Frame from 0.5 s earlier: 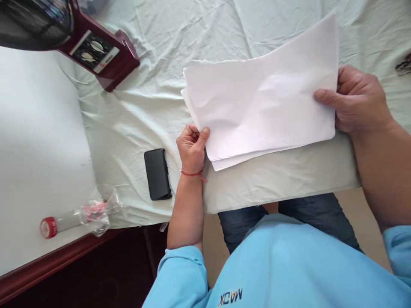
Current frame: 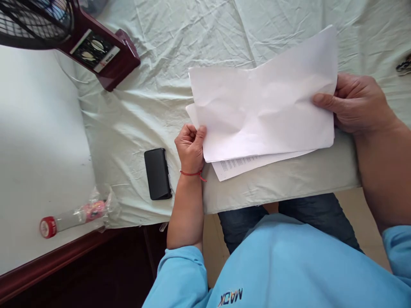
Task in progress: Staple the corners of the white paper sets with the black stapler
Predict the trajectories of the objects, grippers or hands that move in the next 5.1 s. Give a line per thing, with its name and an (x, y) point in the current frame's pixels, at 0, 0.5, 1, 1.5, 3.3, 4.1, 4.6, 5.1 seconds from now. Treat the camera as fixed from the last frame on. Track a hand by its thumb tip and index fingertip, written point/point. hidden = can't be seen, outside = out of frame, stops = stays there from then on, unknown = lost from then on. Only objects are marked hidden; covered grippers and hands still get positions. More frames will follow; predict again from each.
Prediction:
stack of white paper sheets: (266, 110) (266, 114) (264, 110) (264, 111) (270, 121) (272, 124) stops
left hand: (203, 125)/(198, 138) (203, 129)/(191, 113) (200, 126)/(198, 131) (197, 124)/(196, 142) (202, 133)/(195, 143) (194, 125)/(196, 137) (188, 123)/(191, 133) (187, 123)/(192, 133)
right hand: (318, 99)/(307, 90) (318, 104)/(307, 100) (318, 104)/(308, 97) (318, 99)/(310, 91) unknown

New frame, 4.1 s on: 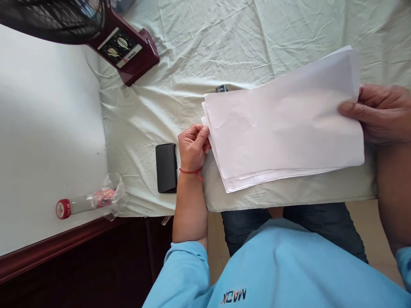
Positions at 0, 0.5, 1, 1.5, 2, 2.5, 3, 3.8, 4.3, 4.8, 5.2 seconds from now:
stack of white paper sheets: (286, 127) (284, 124) (283, 127) (280, 131) (279, 134) (279, 134) (279, 133) (284, 126) (293, 127) (295, 70) (285, 88)
left hand: (208, 123)/(207, 135) (202, 120)/(203, 130) (200, 120)/(204, 130) (199, 122)/(205, 131) (193, 124)/(206, 133) (211, 122)/(208, 140) (208, 123)/(212, 132) (199, 132)/(205, 125) (224, 141)/(219, 125) (221, 134)/(217, 132) (227, 137)/(225, 127)
right hand: (343, 109)/(333, 107) (344, 108)/(344, 111) (349, 112)/(344, 106) (345, 112)/(341, 106) (341, 111)/(343, 114) (341, 113)/(345, 114) (341, 109)/(342, 110) (346, 106)/(333, 85) (335, 131)/(329, 114) (324, 115)/(328, 114) (329, 123)/(328, 121)

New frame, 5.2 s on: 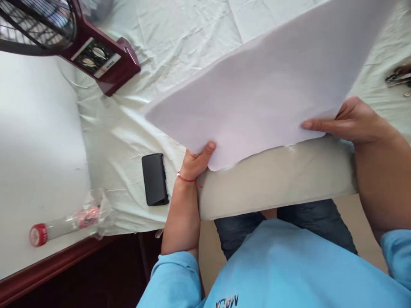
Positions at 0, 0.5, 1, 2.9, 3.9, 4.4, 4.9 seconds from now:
stack of white paper sheets: (266, 94) (267, 100) (275, 98) (275, 143) (280, 143) (284, 141) (289, 141)
black stapler: (207, 103) (207, 103) (207, 103) (207, 103) (207, 103) (207, 103) (211, 112)
left hand: (214, 144)/(213, 133) (206, 152)/(203, 136) unknown
right hand: (309, 126)/(309, 123) (323, 116)/(322, 111) (325, 100)/(318, 98) (311, 106)/(308, 113) (317, 102)/(314, 109) (324, 99)/(321, 104) (324, 98)/(321, 103)

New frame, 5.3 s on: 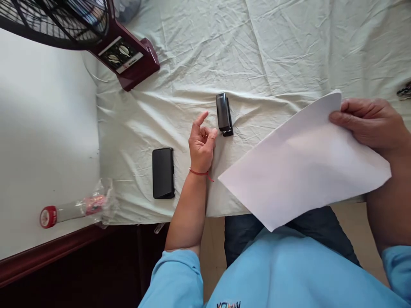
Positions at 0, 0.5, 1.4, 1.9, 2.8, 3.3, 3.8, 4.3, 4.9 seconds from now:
stack of white paper sheets: (305, 164) (297, 125) (285, 121) (282, 121) (279, 127) (279, 127) (275, 126) (274, 124) (278, 123)
left hand: (218, 129)/(210, 113) (212, 127)/(220, 135) (227, 137)/(216, 145) (214, 128)/(210, 144) (212, 128)/(200, 128) (207, 129)/(213, 128) (209, 126)/(206, 141) (213, 128)/(207, 139) (215, 129)/(207, 132)
right hand: (332, 114)/(329, 118) (348, 92)/(344, 97) (341, 97)/(341, 94) (338, 101)/(333, 89) (340, 103)/(329, 96) (340, 103)/(328, 98) (333, 104)/(325, 94) (331, 105)/(323, 92) (335, 102)/(329, 94)

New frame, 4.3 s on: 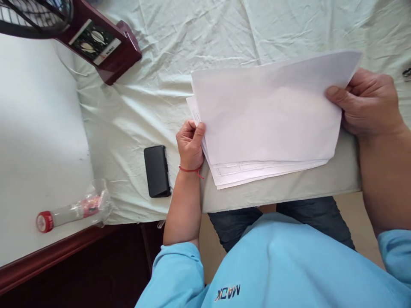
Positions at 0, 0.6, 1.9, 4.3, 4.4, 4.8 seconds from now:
stack of white paper sheets: (268, 115) (273, 115) (272, 119) (272, 99) (263, 91) (272, 87)
left hand: (204, 123)/(199, 135) (206, 124)/(199, 127) (202, 131)/(200, 114) (209, 135)/(212, 132) (194, 141)/(197, 136) (206, 141)/(202, 131)
right hand: (331, 91)/(322, 77) (335, 88)/(328, 79) (326, 101)/(320, 96) (334, 97)/(322, 79) (352, 95)/(337, 74) unknown

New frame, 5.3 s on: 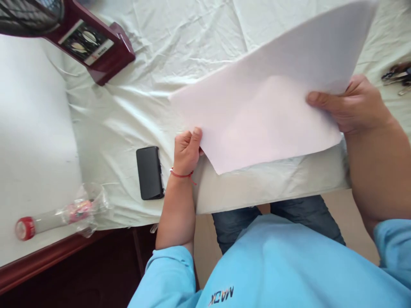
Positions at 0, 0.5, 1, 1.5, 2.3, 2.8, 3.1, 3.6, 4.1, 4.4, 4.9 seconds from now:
stack of white paper sheets: (273, 110) (278, 136) (275, 140) (278, 138) (283, 132) (294, 145) (275, 129) (269, 117) (263, 120) (264, 117) (264, 103)
left hand: (197, 128)/(203, 139) (212, 135)/(210, 138) (212, 134)/(210, 141) (207, 130)/(202, 127) (201, 130)/(208, 113) (203, 129)/(201, 112) unknown
right hand: (310, 97)/(305, 90) (310, 118)/(308, 123) (304, 97)/(299, 103) (309, 95)/(305, 98) (318, 89)/(314, 88) (325, 92)/(315, 91) (327, 82)/(317, 77) (322, 77)/(313, 75) (314, 83)/(311, 89) (320, 82)/(313, 82) (316, 96)/(307, 91)

